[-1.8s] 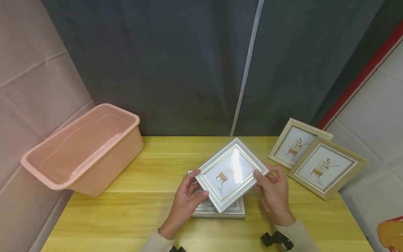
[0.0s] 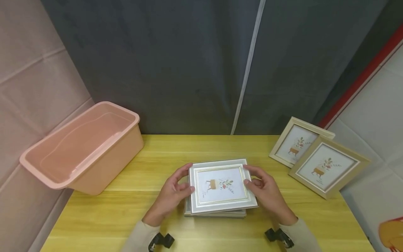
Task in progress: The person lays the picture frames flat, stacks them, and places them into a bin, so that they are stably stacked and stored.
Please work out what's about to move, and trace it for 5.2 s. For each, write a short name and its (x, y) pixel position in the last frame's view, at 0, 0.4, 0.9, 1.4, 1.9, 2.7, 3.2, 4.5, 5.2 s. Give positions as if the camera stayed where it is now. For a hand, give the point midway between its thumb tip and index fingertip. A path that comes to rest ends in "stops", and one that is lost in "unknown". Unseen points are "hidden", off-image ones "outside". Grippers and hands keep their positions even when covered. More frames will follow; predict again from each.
right hand: (244, 174) (241, 177) (239, 181) (238, 182) (238, 184) (241, 182) (251, 178) (312, 166) (355, 161)

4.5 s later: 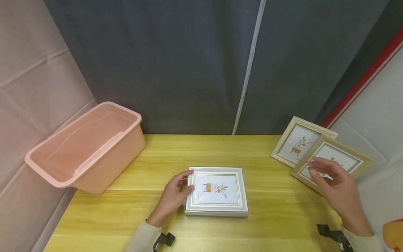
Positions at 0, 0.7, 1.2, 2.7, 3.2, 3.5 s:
tan wooden picture frame: (329, 167) (329, 167) (329, 167) (328, 174) (322, 174) (315, 173)
right hand: (314, 166) (358, 161) (369, 160) (360, 167) (357, 166) (348, 166)

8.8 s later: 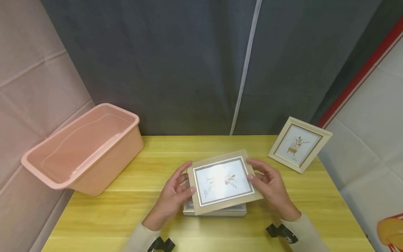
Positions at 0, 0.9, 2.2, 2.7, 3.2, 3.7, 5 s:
tan wooden picture frame: (223, 182) (217, 180) (214, 185) stops
right hand: (249, 169) (243, 174) (238, 181) (238, 181) (243, 178) (262, 170) (316, 147)

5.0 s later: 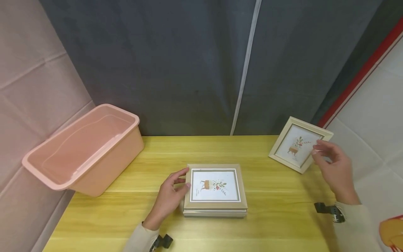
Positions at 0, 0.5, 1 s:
right hand: (317, 147) (333, 142) (326, 138)

